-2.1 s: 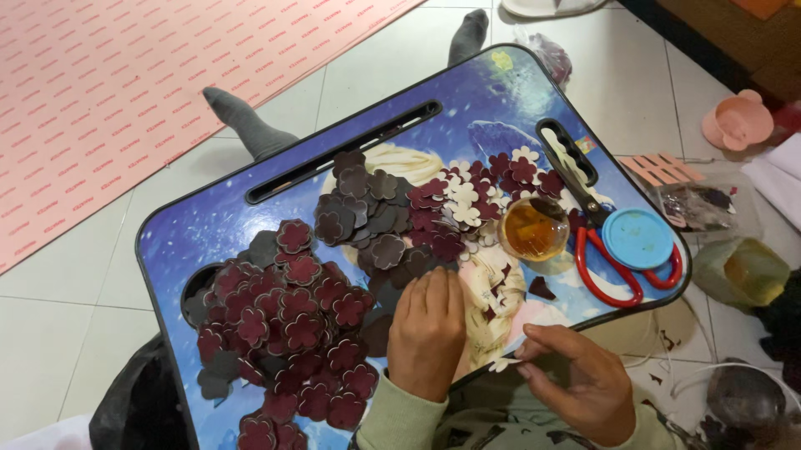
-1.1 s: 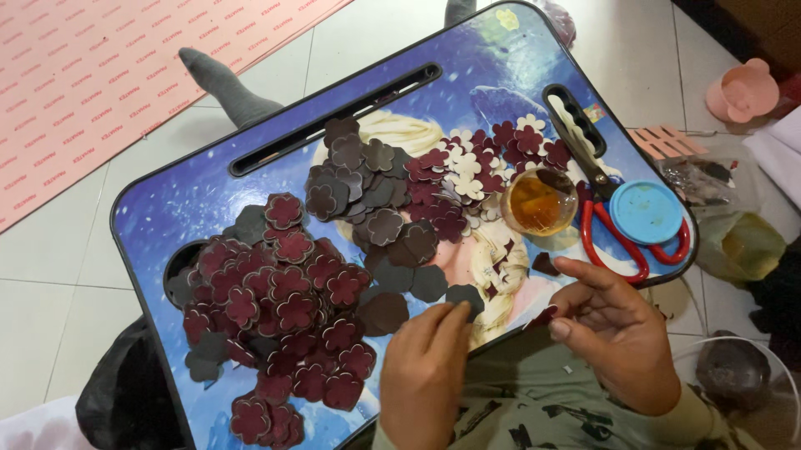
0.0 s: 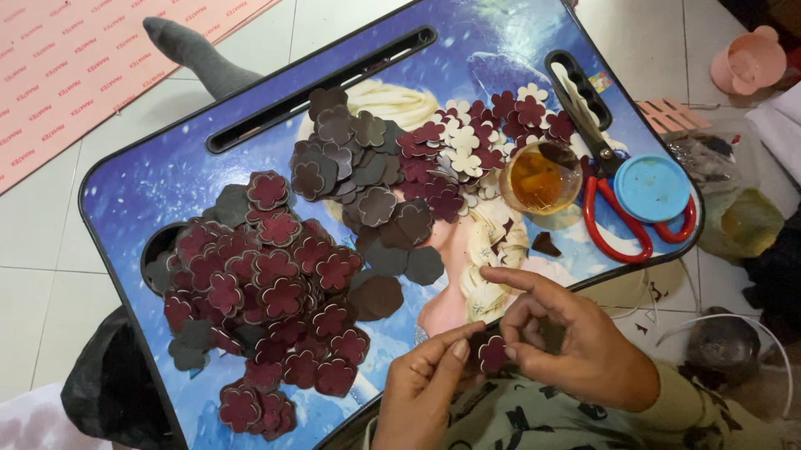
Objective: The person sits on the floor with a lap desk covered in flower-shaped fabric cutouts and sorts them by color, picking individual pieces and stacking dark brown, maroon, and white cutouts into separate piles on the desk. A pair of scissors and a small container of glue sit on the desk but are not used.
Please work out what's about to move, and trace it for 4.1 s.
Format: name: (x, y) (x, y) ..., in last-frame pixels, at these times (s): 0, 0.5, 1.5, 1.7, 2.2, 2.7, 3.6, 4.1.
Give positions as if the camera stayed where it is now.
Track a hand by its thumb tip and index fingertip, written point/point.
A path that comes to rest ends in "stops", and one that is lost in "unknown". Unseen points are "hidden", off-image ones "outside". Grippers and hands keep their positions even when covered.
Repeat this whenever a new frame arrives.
left hand: (461, 345)/(482, 329) (451, 338)/(480, 330) (482, 367)/(473, 320) (482, 365)/(465, 312) (483, 362)/(455, 306) (480, 360)/(445, 298) (480, 369)/(455, 322) (363, 361)/(349, 343)
right hand: (519, 356)/(484, 270) (518, 364)/(475, 270) (516, 357)/(497, 272) (519, 356)/(503, 276) (511, 354)/(497, 273) (513, 358)/(499, 269) (504, 359)/(493, 270) (515, 338)/(509, 260)

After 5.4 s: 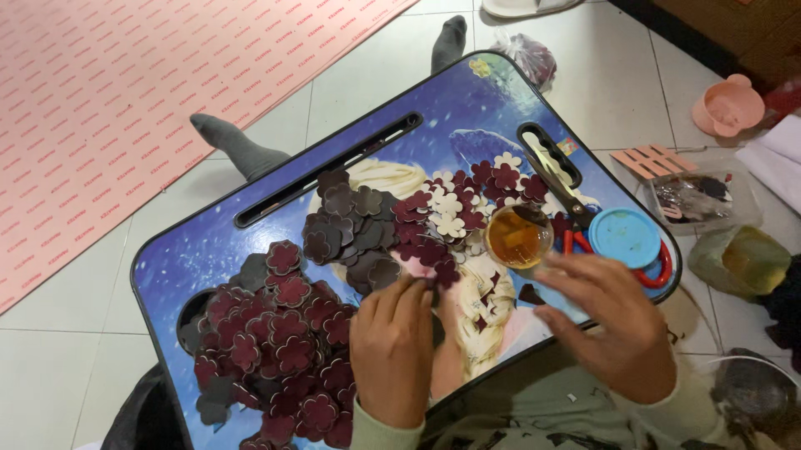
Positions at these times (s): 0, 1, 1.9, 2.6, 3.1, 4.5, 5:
dark backing cutout: hidden (479, 358) (498, 365) (465, 354) (467, 355) (476, 361) hidden
left hand: (426, 301)/(418, 286) (466, 366)/(472, 356) (430, 358)/(412, 329) (455, 360)/(449, 333) (456, 362)/(446, 327) (458, 373)/(458, 350) (448, 320)/(440, 296)
right hand: (540, 312)/(545, 271) (494, 364)/(496, 318) (529, 389)/(527, 368) (504, 281)/(519, 240) (492, 275)/(516, 239) (536, 351)/(521, 333) (536, 350)/(521, 332)

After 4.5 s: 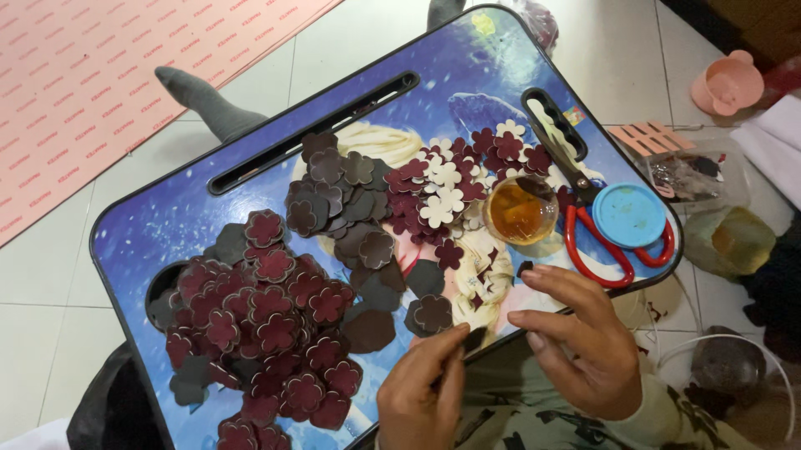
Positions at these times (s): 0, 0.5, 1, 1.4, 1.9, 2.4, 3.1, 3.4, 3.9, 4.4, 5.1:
maroon flower cutout with white back: (448, 254) (448, 254) (464, 300) (477, 337) (475, 345) (476, 343) (476, 366) (488, 349) (490, 336) (488, 337) (474, 376)
dark backing cutout: (473, 339) hidden hidden hidden hidden (436, 329) (436, 329) (436, 329) (436, 324) (437, 323) (465, 365)
left hand: (454, 350)/(455, 327) (445, 297)/(438, 272) (449, 278)/(444, 255) (461, 338)/(456, 303) (459, 342)/(441, 295) (457, 340)/(437, 294) (459, 353)/(439, 307) (427, 355)/(406, 318) (447, 349)/(436, 326) (438, 354)/(433, 332) (434, 359)/(443, 363)
right hand: (537, 329)/(522, 311) (536, 328)/(521, 310) (535, 330)/(523, 310) (523, 352)/(500, 333) (518, 364)/(491, 343) (518, 370)/(492, 348) (497, 364)/(501, 347) (508, 352)/(503, 326) (517, 335)/(521, 291) (515, 336)/(520, 290) (499, 369)/(481, 302)

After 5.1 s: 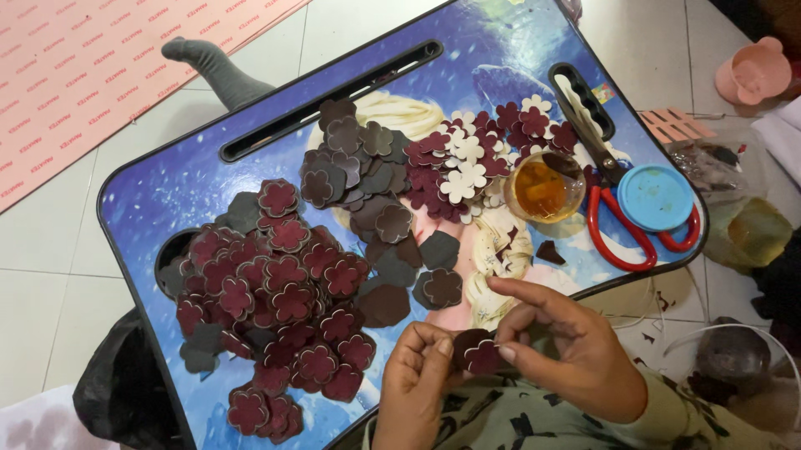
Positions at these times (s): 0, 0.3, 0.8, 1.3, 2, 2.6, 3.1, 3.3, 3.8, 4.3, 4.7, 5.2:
maroon flower cutout with white back: (484, 356) (478, 353) (487, 358) (487, 365) (486, 364) (489, 359) (484, 343) (484, 337) (481, 337) (483, 341) (485, 339) (489, 336)
dark backing cutout: (471, 346) (470, 344) (475, 350) (484, 356) (484, 358) (485, 355) (484, 346) (483, 340) (481, 340) (482, 343) (484, 342) (488, 338)
left hand: (441, 339)/(449, 343) (442, 339)/(451, 343) (440, 339)/(458, 318) (436, 337)/(446, 302) (481, 364)/(449, 301) (482, 362)/(449, 302) (489, 362)/(433, 297) (483, 352)/(419, 296) (478, 350)/(426, 300) (462, 342)/(411, 290) (476, 349)/(415, 294) (476, 349)/(423, 300)
right hand: (509, 350)/(493, 284) (506, 347)/(490, 279) (511, 351)/(490, 280) (510, 359)/(482, 283) (507, 357)/(482, 284) (509, 352)/(490, 279) (501, 343)/(496, 268) (505, 345)/(499, 266) (501, 345)/(495, 268) (503, 337)/(502, 259) (501, 343)/(500, 259) (497, 357)/(491, 271)

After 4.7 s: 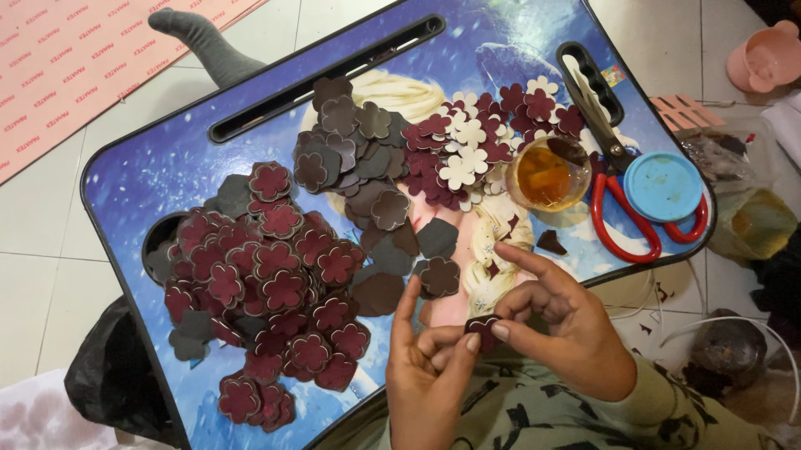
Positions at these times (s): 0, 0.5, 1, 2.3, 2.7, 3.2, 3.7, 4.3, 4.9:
maroon flower cutout with white back: (482, 330) (486, 326) (400, 336) hidden hidden hidden hidden hidden hidden
dark backing cutout: (481, 333) (485, 329) (400, 339) hidden hidden hidden hidden hidden hidden
maroon flower cutout with white back: hidden hidden hidden hidden hidden (461, 279) (479, 322) (481, 328) (487, 343)
left hand: (473, 339)/(412, 283) (472, 339)/(419, 289) (382, 348)/(344, 309) (453, 194)/(446, 161) (447, 195)/(443, 172) (458, 284)/(446, 250) (463, 314)/(448, 274) (464, 318)/(439, 268) (469, 328)/(440, 274)
right hand: (498, 335)/(500, 249) (494, 348)/(490, 261) (532, 354)/(527, 258) (500, 239)/(527, 180) (524, 261)/(554, 201) (554, 336)/(536, 301) (522, 333)/(491, 315) (513, 344)/(482, 322) (508, 336)/(516, 306)

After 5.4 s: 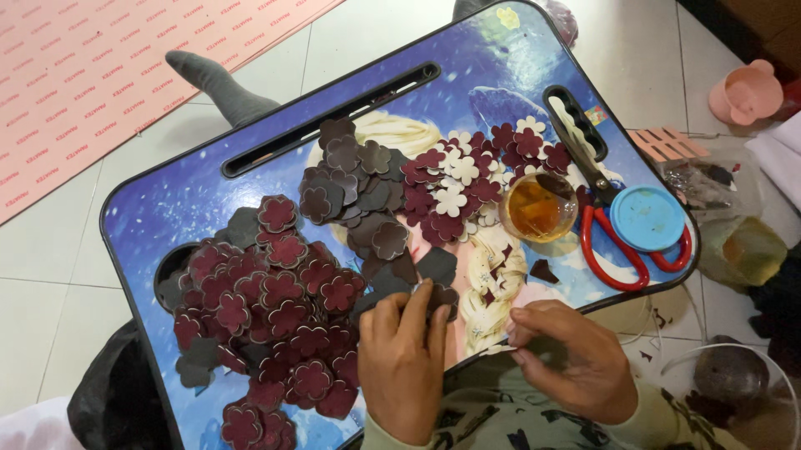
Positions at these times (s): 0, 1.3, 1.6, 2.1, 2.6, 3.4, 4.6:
dark brown flower cutout: (437, 300) (466, 344) (476, 351) (475, 346) (483, 353) stops
left hand: (442, 311)/(424, 283) (469, 358)/(435, 299) (477, 363)/(435, 294) (472, 358)/(473, 323) (468, 366)/(481, 332) (479, 383)/(462, 316) (486, 367)/(450, 315)
right hand: (521, 356)/(517, 308) (524, 359)/(515, 286) (525, 362)/(515, 286) (524, 362)/(513, 284) (514, 363)/(499, 282) (505, 362)/(492, 277) (503, 355)/(502, 275)

